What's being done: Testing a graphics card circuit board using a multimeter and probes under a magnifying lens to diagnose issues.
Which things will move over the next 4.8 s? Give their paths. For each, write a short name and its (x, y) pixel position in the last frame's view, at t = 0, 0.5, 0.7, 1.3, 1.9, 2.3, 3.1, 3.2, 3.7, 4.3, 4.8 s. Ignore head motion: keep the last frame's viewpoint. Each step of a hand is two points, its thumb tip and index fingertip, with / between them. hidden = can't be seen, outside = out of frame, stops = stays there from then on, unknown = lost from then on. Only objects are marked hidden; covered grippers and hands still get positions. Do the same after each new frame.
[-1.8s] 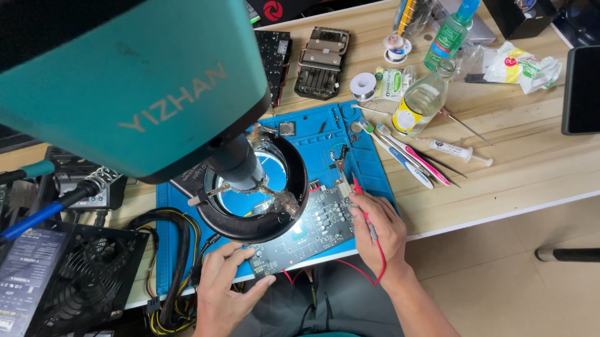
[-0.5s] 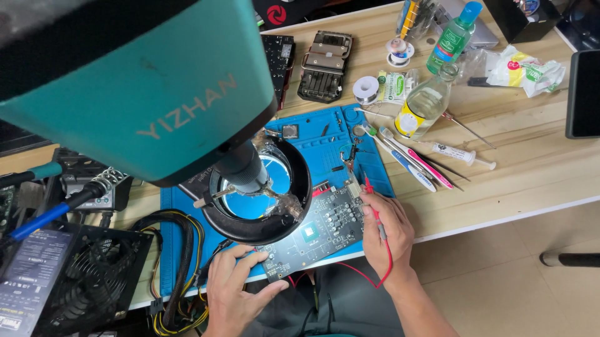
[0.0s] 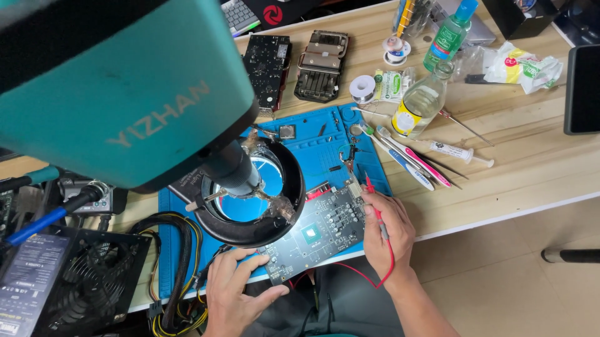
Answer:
red multimeter probe: (377, 212) (377, 211) (376, 210) (328, 242) (322, 248) stops
right hand: (369, 207)/(363, 195) (368, 207)/(363, 194) (367, 207)/(362, 194) (317, 235)/(315, 227) (305, 236)/(303, 238) (306, 238)/(304, 239) (309, 239)/(305, 241) (308, 239)/(304, 240) (310, 236)/(307, 242) stops

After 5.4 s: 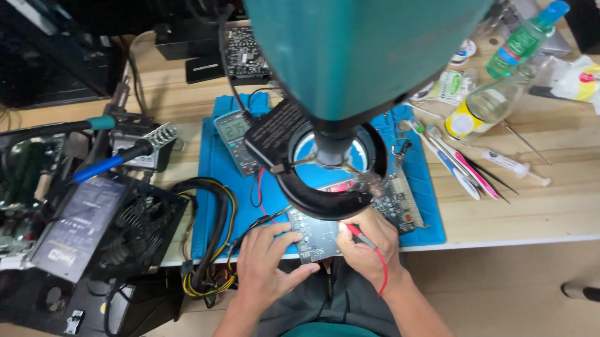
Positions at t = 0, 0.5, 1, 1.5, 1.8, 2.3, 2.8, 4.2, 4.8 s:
graphics card circuit board: (347, 219) (348, 222) (348, 222) (347, 218) (347, 218) (348, 221) (348, 221) (360, 222) (365, 224)
red multimeter probe: (361, 236) (359, 235) (359, 233) (360, 234) (359, 234) (360, 234) (358, 233) (446, 210) (445, 206)
right hand: (350, 224)/(347, 227) (349, 223)/(343, 222) (350, 224)/(343, 221) (349, 223)/(347, 225) (350, 224)/(349, 226) (351, 222)/(345, 222) (350, 221)/(345, 222) (425, 198)/(430, 192) (427, 196)/(433, 188)

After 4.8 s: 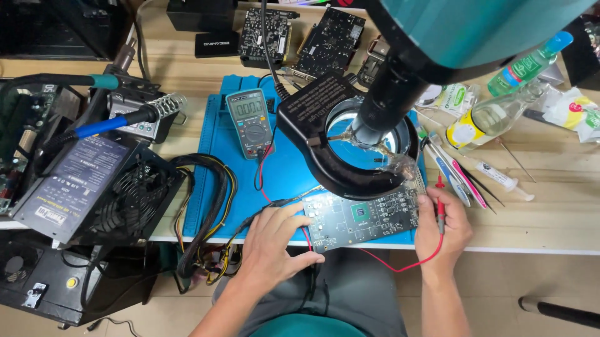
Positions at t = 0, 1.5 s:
left hand: (321, 259)/(307, 223) (318, 256)/(306, 205)

